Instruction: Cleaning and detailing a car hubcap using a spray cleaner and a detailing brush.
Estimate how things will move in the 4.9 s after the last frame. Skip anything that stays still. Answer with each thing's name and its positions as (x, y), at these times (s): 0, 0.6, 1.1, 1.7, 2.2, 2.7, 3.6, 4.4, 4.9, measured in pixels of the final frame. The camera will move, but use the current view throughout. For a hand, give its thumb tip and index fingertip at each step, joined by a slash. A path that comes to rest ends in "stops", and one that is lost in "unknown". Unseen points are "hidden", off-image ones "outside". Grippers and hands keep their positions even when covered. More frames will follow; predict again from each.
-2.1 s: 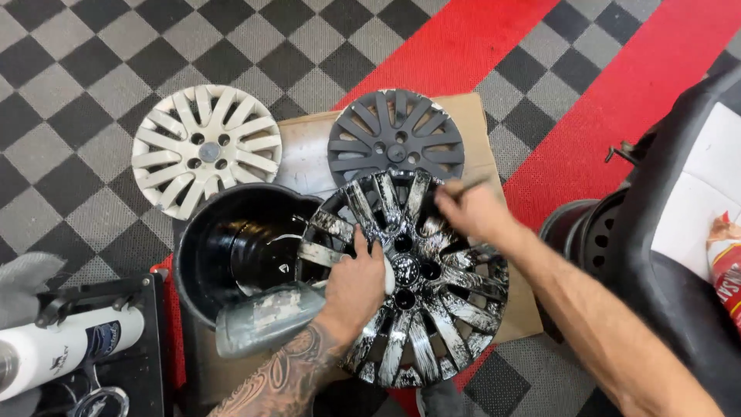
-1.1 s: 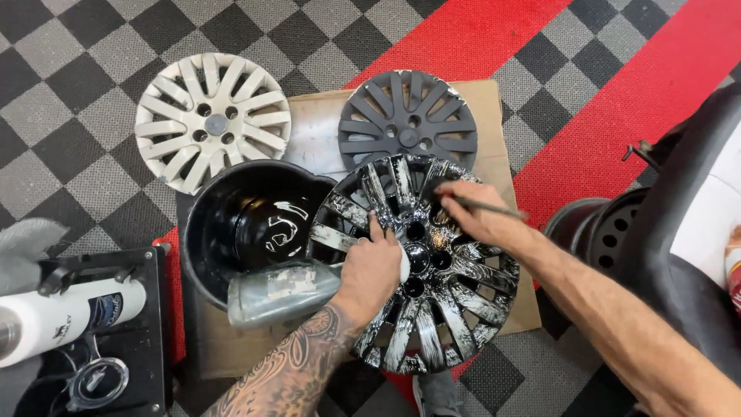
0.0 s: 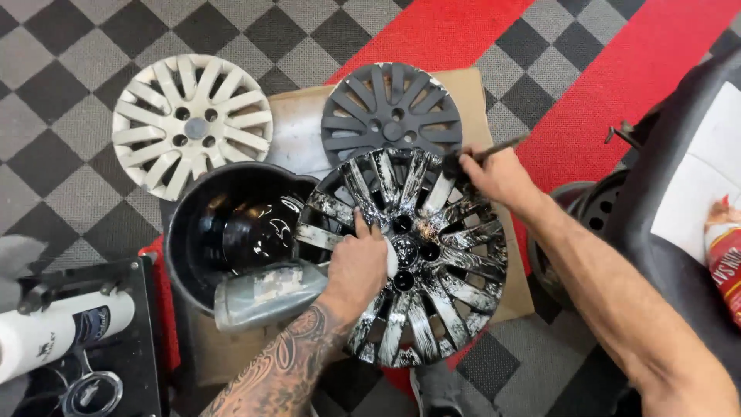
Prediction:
long-handled detailing brush: (484, 154) (443, 168) (503, 164) (442, 232) (439, 147) (423, 141) (421, 158) (396, 171) (375, 148)
right hand: (456, 169)/(456, 167) (428, 179)/(433, 174) (467, 178)/(467, 178) (424, 231)/(420, 227) (413, 151)/(411, 147) (396, 170)/(397, 165) (403, 171)/(398, 177) (371, 176)/(368, 182) (357, 165)/(358, 160)

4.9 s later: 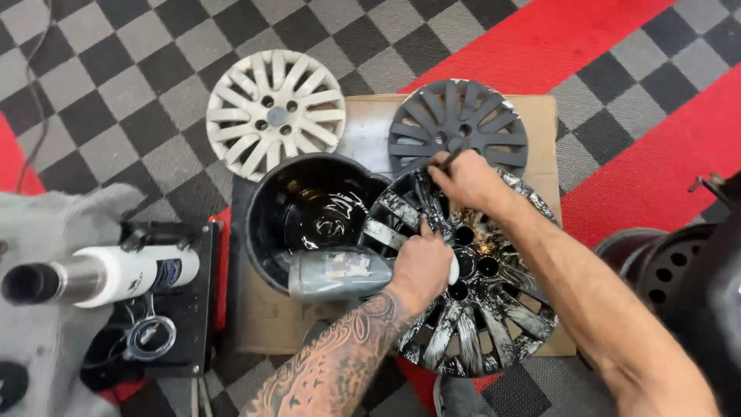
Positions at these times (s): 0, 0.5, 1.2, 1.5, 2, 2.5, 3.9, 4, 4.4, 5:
translucent spray bottle with white trigger head: (350, 273) (351, 272) (352, 277) (342, 280) (292, 381) outside (314, 338) (331, 329) (347, 324) (348, 324)
long-handled detailing brush: (449, 159) (457, 172) (448, 158) (491, 216) (599, 303) (703, 346) (488, 213) (435, 180) (431, 169) (426, 169)
soapy black and silver hubcap: (462, 266) (465, 264) (470, 267) (464, 270) (467, 283) (467, 283) (444, 269) (451, 260) (456, 251) (456, 256)
left hand: (434, 263)/(433, 246) (435, 259)/(433, 240) (439, 261)/(436, 238) (428, 267)/(427, 241) (343, 392)/(340, 357) outside (406, 356)/(416, 298) (427, 331)/(427, 275) (441, 334)/(430, 287) (432, 310)/(432, 289)
right hand: (429, 173)/(429, 168) (435, 186)/(431, 188) (428, 171)/(423, 163) (466, 218)/(458, 216) (534, 286)/(521, 263) (610, 306)/(591, 284) (439, 211)/(432, 200) (392, 180)/(392, 178) (398, 173)/(395, 165) (399, 177)/(400, 181)

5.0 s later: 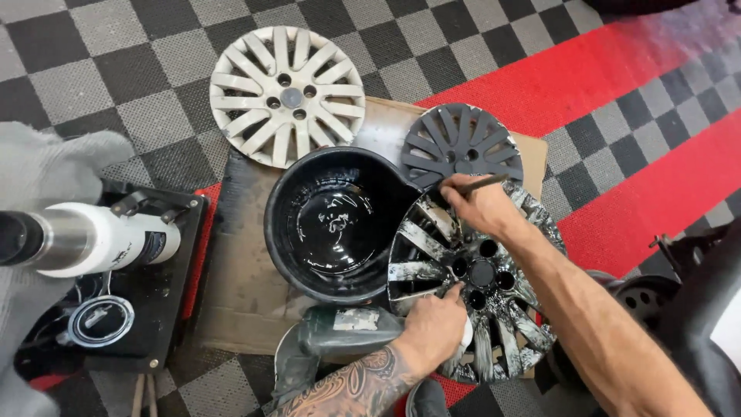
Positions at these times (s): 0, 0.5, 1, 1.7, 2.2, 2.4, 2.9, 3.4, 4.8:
long-handled detailing brush: (472, 186) (469, 189) (479, 185) (496, 217) (506, 237) (492, 206) (483, 182) (473, 213) (483, 229)
left hand: (456, 324)/(452, 303) (448, 321)/(455, 290) (444, 325)/(453, 298) (443, 321)/(458, 285) (449, 319)/(455, 301) (444, 322)/(452, 292) (444, 325)/(455, 291) (445, 331)/(446, 317) (446, 320)/(442, 315)
right hand: (445, 189)/(441, 193) (439, 191)/(435, 193) (447, 195)/(444, 202) (468, 229)/(471, 240) (476, 232)/(470, 230) (458, 204)/(454, 202) (452, 195)/(448, 201) (447, 209)/(443, 208) (449, 233)/(442, 230)

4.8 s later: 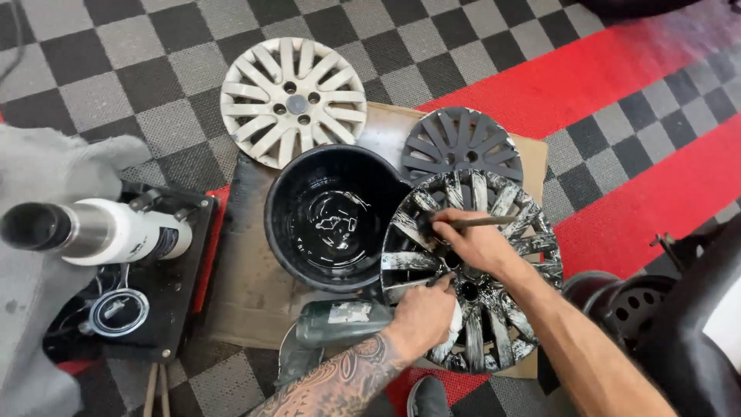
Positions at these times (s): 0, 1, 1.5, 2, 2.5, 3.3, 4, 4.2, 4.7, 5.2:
translucent spray bottle with white trigger head: (355, 321) (355, 328) (355, 326) (358, 321) (358, 327) (359, 334) (358, 327) (356, 330) (359, 327) (327, 353)
long-handled detailing brush: (469, 222) (448, 217) (415, 259) (440, 247) (430, 244) (402, 249) (400, 246) (409, 234) (417, 252) (656, 367)
soapy black and silver hubcap: (472, 269) (474, 271) (476, 264) (479, 267) (479, 266) (478, 270) (479, 271) (474, 268) (478, 269) (483, 281)
left hand: (436, 311)/(433, 306) (454, 343)/(442, 297) (445, 325)/(441, 310) (438, 319)/(437, 326) (442, 317)/(446, 321) (441, 322)/(443, 324) (443, 330)/(442, 320) (441, 328)/(442, 310) (445, 329)/(438, 320) (410, 353)/(407, 332)
right hand: (437, 226)/(431, 224) (417, 215)/(415, 217) (380, 254)/(375, 250) (405, 249)/(398, 247) (393, 252)/(391, 250) (388, 253)/(387, 249) (397, 254)/(402, 251) (394, 246)/(391, 243) (391, 250)/(386, 247) (573, 328)/(563, 311)

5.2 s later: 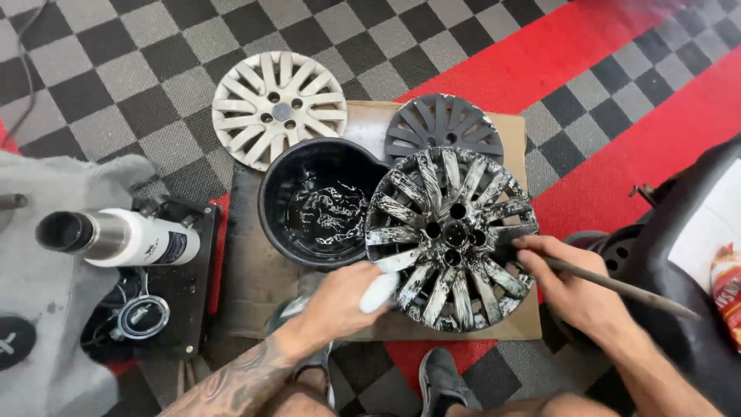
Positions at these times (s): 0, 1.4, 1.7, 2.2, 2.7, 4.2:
translucent spray bottle with white trigger head: (318, 310) (304, 304) (308, 298) (312, 349) (284, 256) (314, 248)
long-handled detailing brush: (593, 277) (583, 358) (505, 290) (548, 291) (449, 277) (421, 275)
left hand: (391, 302)/(387, 287) (330, 315)/(319, 312) (333, 313)/(316, 302) (351, 361)/(337, 344) (373, 238)/(371, 215) (389, 223)/(381, 210)
right hand: (523, 257)/(515, 245) (494, 328)/(485, 310) (440, 274)/(439, 269) (472, 264)/(466, 255) (417, 280)/(418, 271) (397, 287)/(397, 288)

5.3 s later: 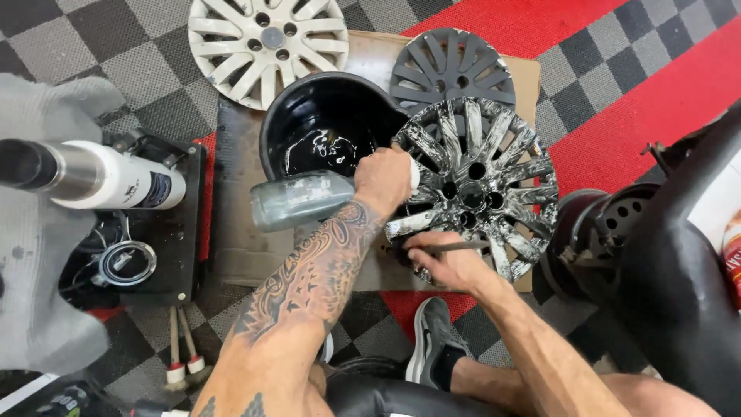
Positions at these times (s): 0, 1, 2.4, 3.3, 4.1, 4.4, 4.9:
long-handled detailing brush: (442, 247) (422, 245) (441, 221) (485, 199) (486, 174) (454, 185) (524, 182)
right hand: (411, 251)/(405, 252) (388, 232)/(390, 224) (401, 227)/(396, 225) (467, 205)/(464, 204) (443, 185)/(444, 185) (462, 208)/(455, 205) (483, 179)/(484, 171)

